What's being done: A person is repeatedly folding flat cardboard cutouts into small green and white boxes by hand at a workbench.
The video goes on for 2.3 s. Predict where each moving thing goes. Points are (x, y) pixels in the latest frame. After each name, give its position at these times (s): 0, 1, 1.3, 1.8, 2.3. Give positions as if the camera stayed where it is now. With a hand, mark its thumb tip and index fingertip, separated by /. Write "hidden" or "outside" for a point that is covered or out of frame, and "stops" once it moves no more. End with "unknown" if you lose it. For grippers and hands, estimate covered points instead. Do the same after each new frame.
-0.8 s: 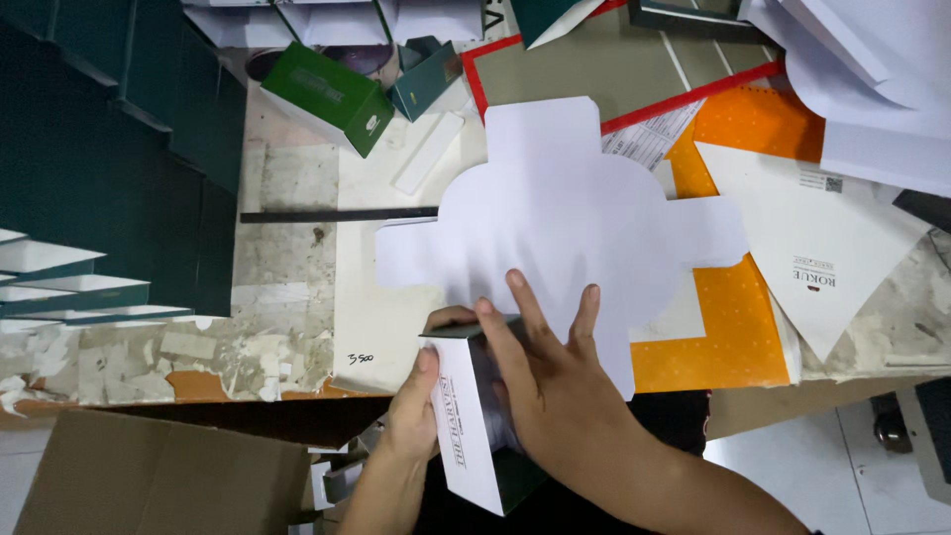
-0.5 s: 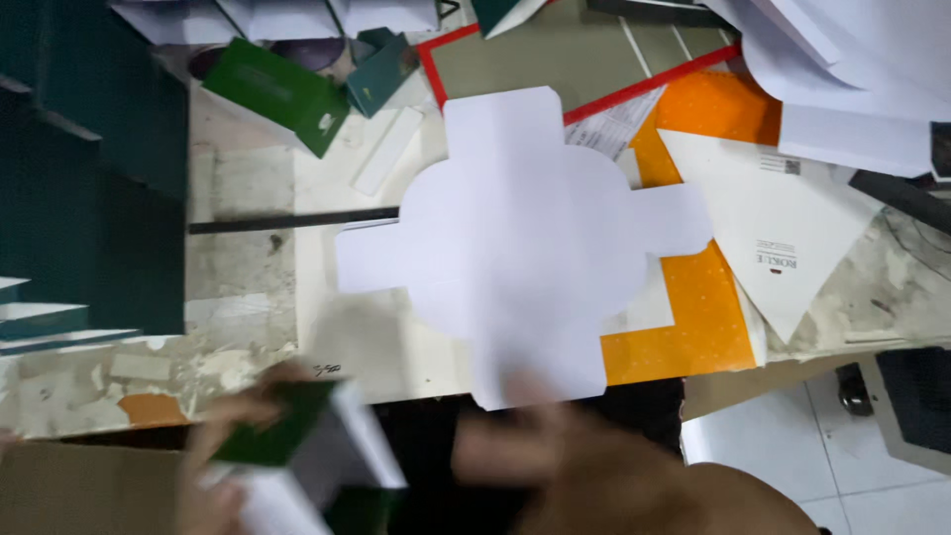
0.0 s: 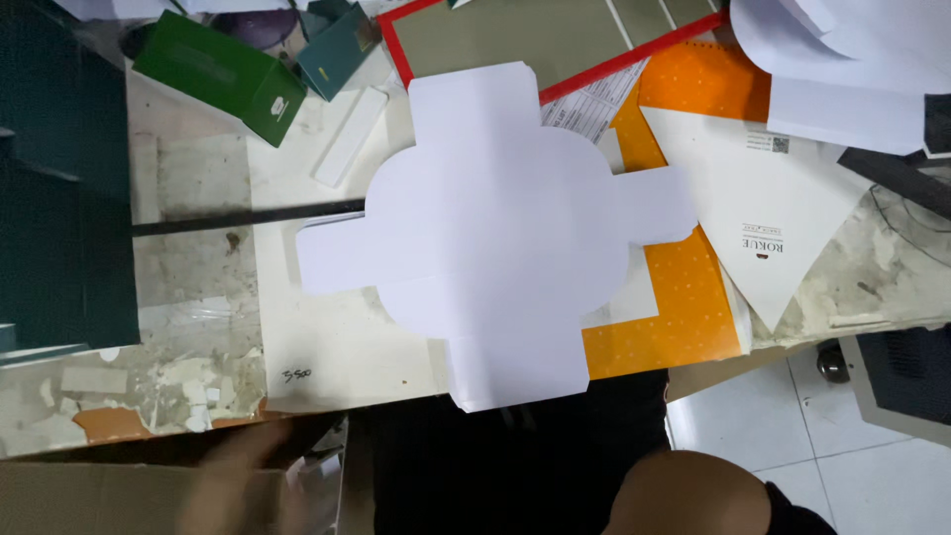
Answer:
left hand: (316, 505)/(316, 458) (497, 408)/(487, 344) (501, 391)/(483, 338) (441, 355)/(471, 315) (458, 328)/(477, 291)
right hand: (361, 525)/(366, 486) (566, 389)/(542, 320) (573, 380)/(540, 333) (587, 331)/(544, 292) (530, 322)/(519, 285)

